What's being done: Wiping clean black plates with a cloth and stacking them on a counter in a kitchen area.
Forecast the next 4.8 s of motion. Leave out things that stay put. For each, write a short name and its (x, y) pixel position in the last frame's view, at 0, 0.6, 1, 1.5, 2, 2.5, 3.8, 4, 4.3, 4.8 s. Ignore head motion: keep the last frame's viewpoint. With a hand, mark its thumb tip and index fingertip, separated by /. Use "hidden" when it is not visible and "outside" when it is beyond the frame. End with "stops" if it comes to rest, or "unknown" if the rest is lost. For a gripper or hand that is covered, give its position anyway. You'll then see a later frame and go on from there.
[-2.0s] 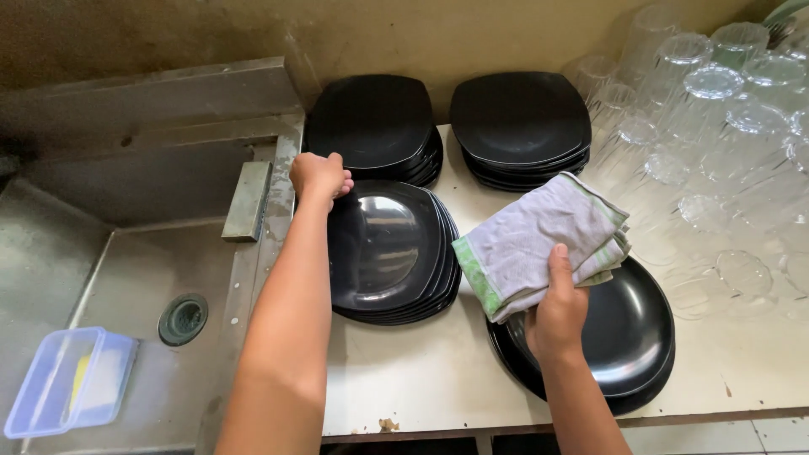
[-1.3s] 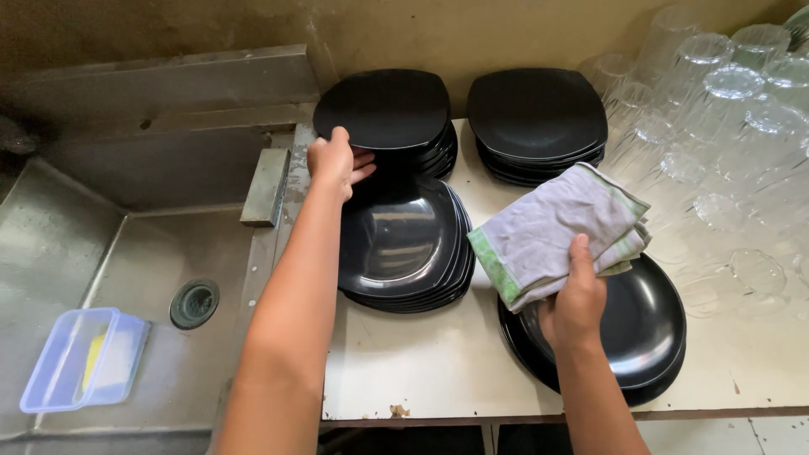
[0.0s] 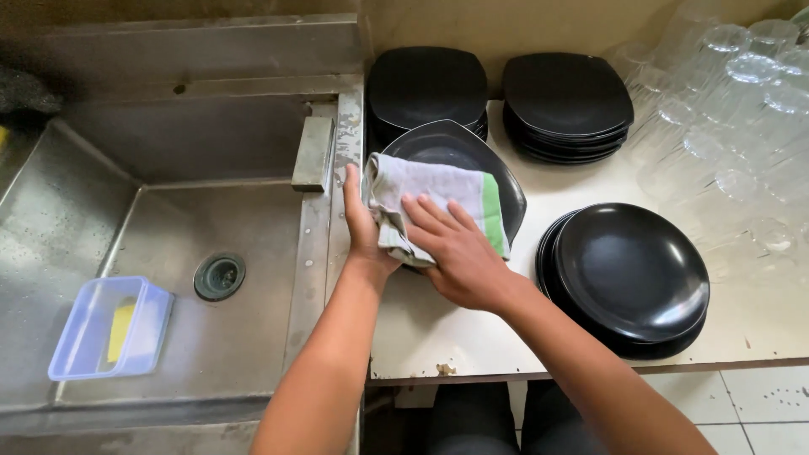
white cloth with green border: (434, 209) (475, 151) (437, 182) (446, 236) (500, 135) (427, 191) (466, 181) (495, 134) (559, 148) (586, 220)
black square plate: (445, 195) (480, 207) (471, 184) (448, 175) (471, 213) (463, 178) (441, 185) (450, 202) (447, 193) (486, 129)
left hand: (353, 157)/(411, 152) (398, 154)/(442, 150) (365, 149)/(422, 144) (371, 160)/(373, 164) (391, 165)/(420, 166) (365, 153)/(415, 149) (373, 160)/(401, 156) (390, 171)/(413, 172) (376, 173)/(397, 171) (427, 116)/(419, 111)
right hand: (419, 267)/(390, 224) (449, 191)/(445, 144) (424, 240)/(387, 191) (438, 283)/(413, 237) (457, 173)/(463, 125) (399, 238)/(392, 188) (454, 220)/(446, 182) (480, 170)/(484, 139) (553, 136)/(543, 136) (600, 207)/(589, 216)

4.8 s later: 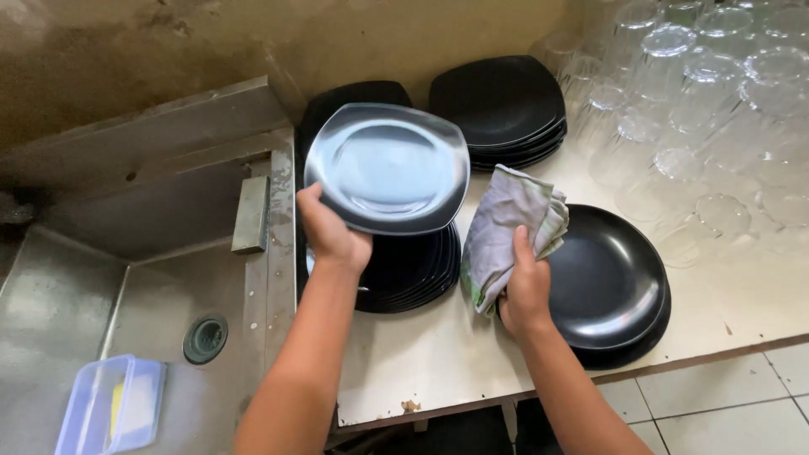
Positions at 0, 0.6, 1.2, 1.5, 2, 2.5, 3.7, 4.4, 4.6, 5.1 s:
white cloth with green border: (512, 235) (499, 241) (501, 244) (501, 242) (504, 243) (513, 238) (359, 259) (351, 246) (351, 293) (374, 168)
black square plate: (387, 169) (483, 106) (501, 98) stops
black square plate: (356, 99) (356, 99) (356, 99) (356, 99) (352, 131) (344, 148) (374, 236) (366, 238) (350, 237) (372, 245)
left hand: (322, 172)/(330, 161) (427, 125)/(434, 126) (477, 120)/(445, 132) (434, 135)/(431, 136) (329, 167)/(336, 194) (310, 168)/(309, 171) (264, 227)/(338, 204) (250, 246)/(323, 211) (231, 228)/(310, 213) (289, 225)/(327, 210)
right hand: (514, 224)/(521, 228) (506, 247)/(502, 229) (506, 250)/(502, 233) (511, 250)/(513, 233) (510, 248)/(511, 232) (519, 232)/(519, 234) (354, 319)/(316, 277) (343, 306)/(310, 263) (355, 353)/(312, 314) (358, 198)/(356, 165)

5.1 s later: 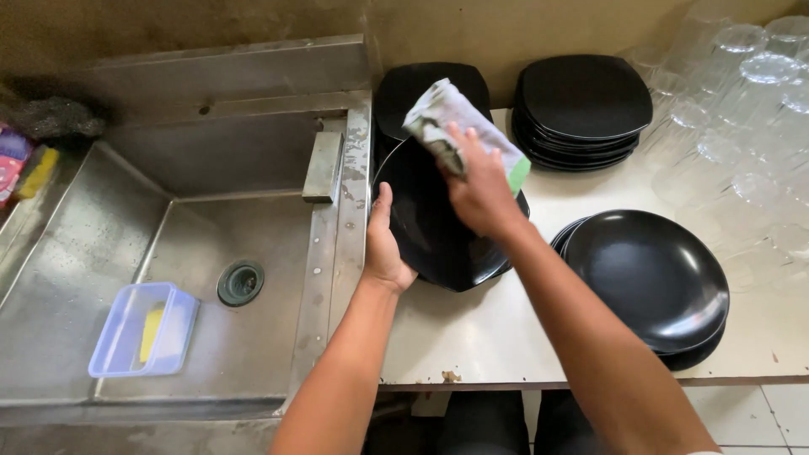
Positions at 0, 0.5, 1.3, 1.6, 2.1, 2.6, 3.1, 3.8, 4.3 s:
white cloth with green border: (463, 136) (473, 180) (470, 193) (522, 183) (479, 189) (500, 136) (484, 202) (427, 242) (583, 160)
black square plate: (449, 211) (449, 206) (446, 201) (470, 216) (451, 207) (459, 211) (431, 192) (434, 196) (453, 196)
left hand: (388, 172)/(421, 166) (377, 174)/(416, 168) (379, 167)/(433, 171) (401, 179)/(451, 174) (393, 176)/(445, 163) (382, 176)/(438, 167) (352, 168)/(402, 151) (356, 155)/(423, 178) (393, 177)/(409, 176)
right hand: (441, 164)/(444, 132) (505, 175)/(558, 113) (460, 262)/(434, 214) (477, 210)/(492, 146) (462, 243)/(443, 195) (458, 182)/(458, 129) (469, 262)/(447, 213) (419, 306)/(389, 258) (609, 168)/(609, 154)

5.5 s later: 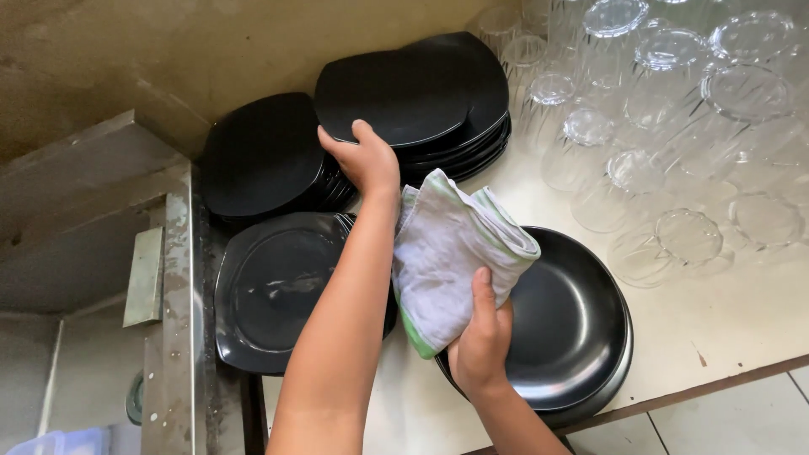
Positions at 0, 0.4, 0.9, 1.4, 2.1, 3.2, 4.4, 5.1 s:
white cloth with green border: (458, 259) (457, 261) (457, 262) (452, 274) (419, 230) (334, 224) (307, 344) (238, 307)
black square plate: (392, 99) (430, 92) stops
black square plate: (262, 154) (262, 154) (265, 150) (246, 154) (288, 346) (294, 327) (258, 289) (259, 298)
left hand: (354, 127)/(320, 130) (397, 132)/(357, 136) (296, 201)/(287, 201) (236, 199)/(249, 199) (204, 323)/(196, 344) (188, 303)/(259, 278) (152, 319)/(195, 289) (116, 327)/(191, 278)
right hand: (485, 271)/(479, 242) (484, 272)/(478, 243) (484, 273)/(484, 243) (476, 285)/(477, 252) (438, 236)/(428, 222) (314, 273)/(302, 217) (299, 416)/(262, 359) (237, 376)/(189, 328)

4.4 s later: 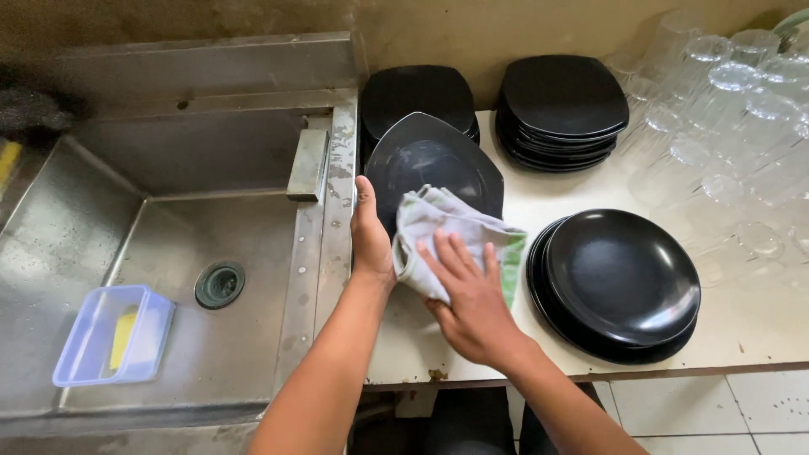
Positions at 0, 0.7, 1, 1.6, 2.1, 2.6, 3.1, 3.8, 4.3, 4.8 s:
white cloth with green border: (455, 243) (411, 197) (402, 196) (401, 189) (465, 151) (424, 231) (438, 159) (488, 136) (433, 204) (499, 171)
black square plate: (432, 187) (440, 191) (431, 190) (417, 192) (431, 190) (425, 176) (442, 203) (443, 201) (452, 186) (429, 191)
left hand: (353, 181)/(377, 174) (337, 174)/(389, 161) (328, 158)/(391, 156) (329, 170)/(376, 157) (370, 173)/(404, 162) (355, 168)/(405, 168) (350, 168)/(407, 154) (373, 173)/(409, 159) (356, 173)/(415, 163) (378, 177)/(399, 171)
right hand: (427, 301)/(414, 245) (386, 255)/(366, 202) (382, 262)/(361, 203) (372, 231)/(375, 184) (423, 194)/(433, 151) (392, 294)/(386, 235) (394, 207)/(400, 153) (436, 169)/(453, 125) (381, 262)/(384, 202) (454, 216)/(463, 164)

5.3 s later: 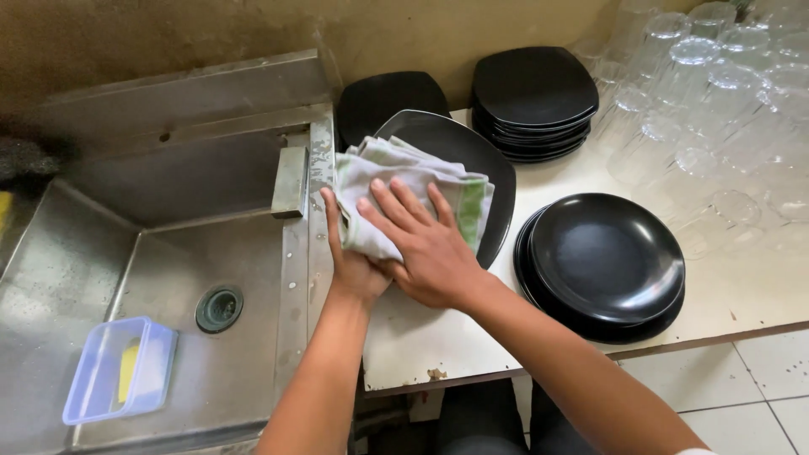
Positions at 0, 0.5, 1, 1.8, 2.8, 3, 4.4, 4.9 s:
white cloth with green border: (411, 198) (390, 193) (401, 161) (523, 216) (553, 226) (550, 227) (549, 246) (549, 202)
black square plate: (435, 190) (416, 189) (446, 201) (395, 167) (540, 69) (538, 75) (548, 76) (548, 76)
black square plate: (391, 99) (391, 99) (391, 99) (391, 99) (391, 99) (391, 99) (385, 102) (466, 147)
left hand: (321, 186)/(386, 169) (306, 189)/(362, 164) (321, 180)/(387, 167) (326, 195)/(326, 183) (474, 93)/(470, 95) (475, 101)/(461, 96) (372, 140)/(383, 140) (418, 175)/(433, 170)
right hand: (372, 262)/(360, 203) (362, 259)/(344, 203) (360, 218)/(352, 164) (540, 230)/(506, 215) (591, 208)/(548, 205) (585, 208)/(545, 207) (590, 220)/(548, 217) (582, 150)/(532, 150)

